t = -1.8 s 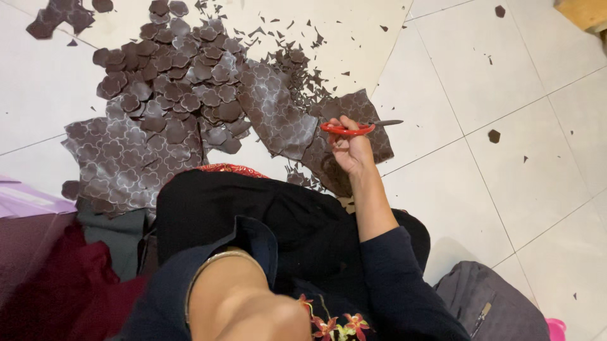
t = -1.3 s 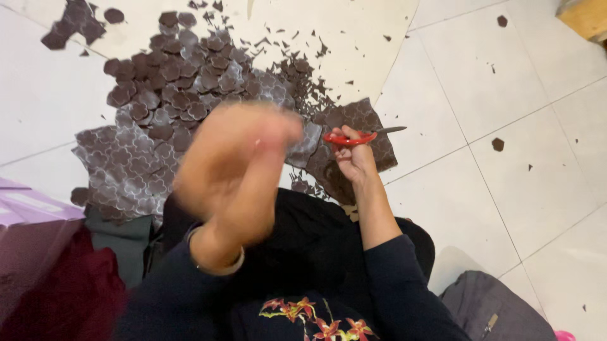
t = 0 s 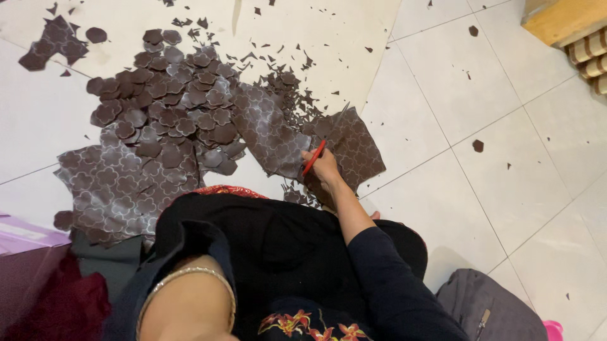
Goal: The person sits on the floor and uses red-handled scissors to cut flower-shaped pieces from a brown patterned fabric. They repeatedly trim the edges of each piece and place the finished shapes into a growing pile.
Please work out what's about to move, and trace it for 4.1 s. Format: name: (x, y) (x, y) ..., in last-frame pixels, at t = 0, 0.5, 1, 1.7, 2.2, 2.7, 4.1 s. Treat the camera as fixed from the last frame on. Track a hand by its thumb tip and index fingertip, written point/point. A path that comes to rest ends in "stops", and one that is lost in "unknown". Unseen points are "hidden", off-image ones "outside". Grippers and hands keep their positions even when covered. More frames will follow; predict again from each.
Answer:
red-handled scissors: (323, 145) (325, 145) (321, 147) (311, 143) (334, 127) (289, 162) (301, 150)
small brown flower-patterned fabric piece: (283, 147) (283, 147) (283, 147) (280, 144) (285, 134) (238, 102) (252, 109)
right hand: (298, 147)/(307, 146) (299, 147)/(311, 146) (295, 155)/(307, 150) (291, 154)/(299, 148) (314, 139)/(322, 139) (282, 170)/(286, 176) (291, 157)/(294, 163)

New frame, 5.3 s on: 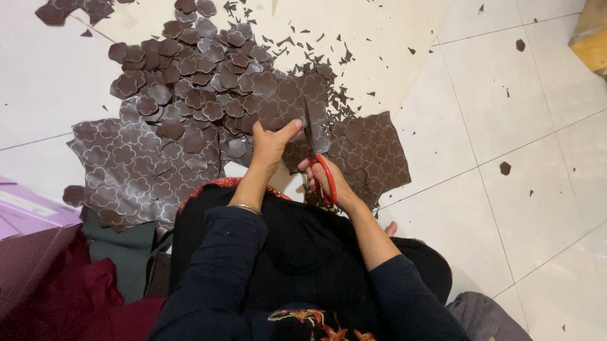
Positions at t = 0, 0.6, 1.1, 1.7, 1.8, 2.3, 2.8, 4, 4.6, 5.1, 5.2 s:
left hand: (298, 121)/(292, 112) (298, 122)/(292, 115) (299, 123)/(295, 118) (301, 126)/(297, 122) (302, 126)/(297, 122) (301, 127)/(295, 120) (305, 129)/(301, 124) (303, 128)/(299, 122) (307, 133)/(303, 125) (304, 133)/(300, 123) (307, 135)/(304, 128)
right hand: (312, 162)/(303, 167) (323, 161)/(306, 173) (324, 159)/(310, 175) (329, 159)/(305, 171) (327, 158)/(307, 173) (336, 159)/(305, 175) (334, 160)/(308, 175) (329, 160)/(316, 174) (333, 161)/(315, 172) (332, 159)/(314, 173) (338, 158)/(309, 173)

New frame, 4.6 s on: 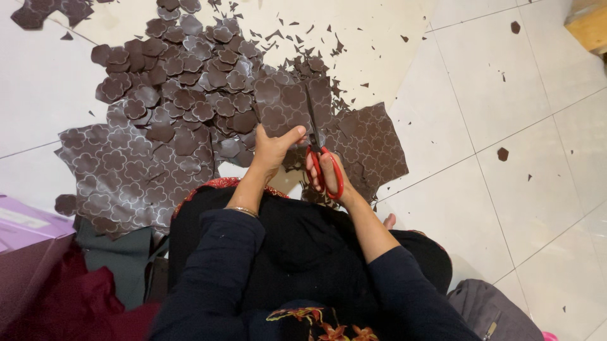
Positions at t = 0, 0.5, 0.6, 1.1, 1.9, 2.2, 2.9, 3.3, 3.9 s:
left hand: (301, 129)/(297, 120) (298, 128)/(293, 118) (301, 130)/(298, 124) (303, 133)/(300, 125) (300, 133)/(297, 124) (299, 132)/(296, 125) (286, 130)/(285, 127) (288, 134)/(286, 127) (296, 138)/(295, 129)
right hand: (328, 155)/(311, 168) (328, 154)/(310, 168) (333, 152)/(305, 169) (332, 153)/(312, 168) (333, 151)/(320, 168) (333, 148)/(322, 169) (333, 146)/(328, 172) (331, 151)/(308, 164) (327, 154)/(309, 159)

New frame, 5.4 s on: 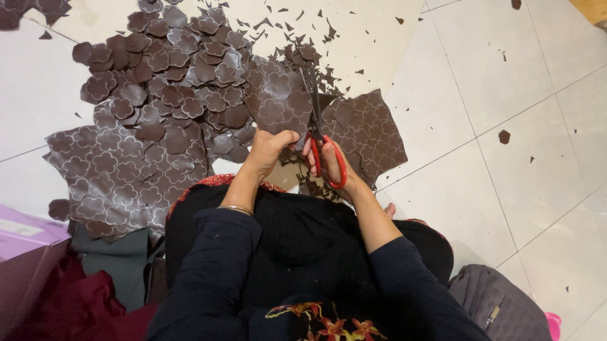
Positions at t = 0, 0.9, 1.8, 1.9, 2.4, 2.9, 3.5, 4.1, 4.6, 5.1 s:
red-handled scissors: (318, 134) (322, 133) (341, 120) (343, 120) (339, 125) (315, 135) (310, 145) stops
small brown flower-patterned fabric piece: (284, 104) (284, 103) (289, 114) (298, 119) (302, 120) (272, 97) (278, 103) (282, 102) stops
left hand: (295, 134)/(295, 125) (292, 133)/(291, 128) (280, 136)/(285, 128) (287, 141)/(291, 139) (313, 141)/(317, 142) (281, 109)/(284, 109) (288, 117)/(287, 109) (292, 119)/(271, 81) (294, 121)/(276, 81) (293, 124)/(275, 81)
right hand: (332, 146)/(307, 155) (337, 141)/(318, 158) (330, 127)/(322, 130) (326, 132)/(325, 131) (317, 134)/(320, 141) (314, 141)/(303, 146) (313, 152)/(300, 158) (314, 152)/(303, 157) (313, 149)/(304, 160) (321, 157)/(318, 167)

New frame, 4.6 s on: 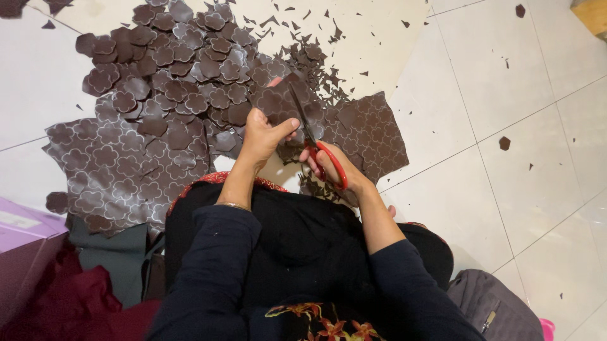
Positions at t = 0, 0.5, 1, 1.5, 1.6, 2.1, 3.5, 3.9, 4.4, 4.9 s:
red-handled scissors: (313, 143) (313, 144) (315, 148) (342, 120) (341, 121) (360, 115) (312, 141) stops
small brown flower-patterned fabric piece: (287, 104) (288, 105) (268, 90) (297, 114) (305, 122) (319, 139) (284, 88) (287, 89) (288, 90) (282, 88)
left hand: (297, 121)/(280, 79) (296, 123)/(279, 80) (273, 109)/(258, 91) (298, 129)/(290, 103) (302, 135)/(296, 112) (304, 147)/(311, 142) (292, 114)/(282, 91) (294, 113)/(284, 91) (294, 114)/(285, 90) (289, 111)/(281, 92)
right hand: (315, 149)/(305, 160) (323, 157)/(319, 168) (322, 155)/(312, 168) (327, 135)/(327, 133) (322, 139)/(328, 138) (339, 129)/(343, 122) (308, 155)/(300, 155) (313, 146)/(307, 161) (327, 150)/(305, 163) (321, 152)/(299, 158)

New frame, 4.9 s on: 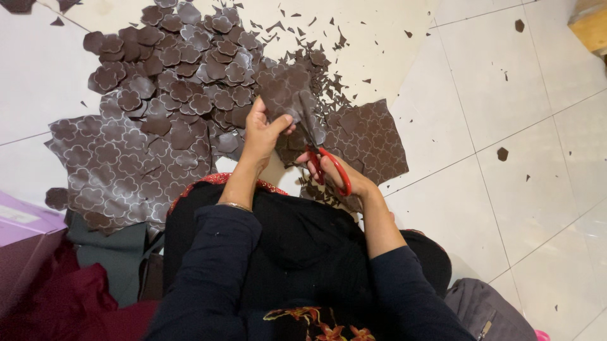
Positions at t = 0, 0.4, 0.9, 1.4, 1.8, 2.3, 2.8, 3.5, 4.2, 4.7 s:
red-handled scissors: (316, 148) (315, 147) (316, 147) (318, 147) (319, 146) (315, 148) (340, 148) (328, 156) (322, 153) (322, 152)
small brown flower-patterned fabric piece: (285, 92) (286, 92) (286, 91) (286, 91) (285, 91) (283, 87) (277, 90) (292, 109) stops
left hand: (291, 115)/(285, 96) (292, 116)/(284, 94) (291, 116)/(285, 95) (292, 117)/(286, 95) (291, 117)/(285, 96) (285, 110)/(272, 84) (271, 110)/(265, 99) (285, 122)/(284, 98) (287, 127)/(286, 90) (286, 127)/(286, 88)
right hand: (322, 157)/(300, 162) (319, 155)/(309, 167) (323, 156)/(319, 170) (325, 159)/(322, 169) (326, 158)/(324, 169) (318, 159)/(315, 171) (350, 154)/(338, 173) (333, 159)/(332, 182) (327, 161)/(325, 177) (325, 163)/(329, 176)

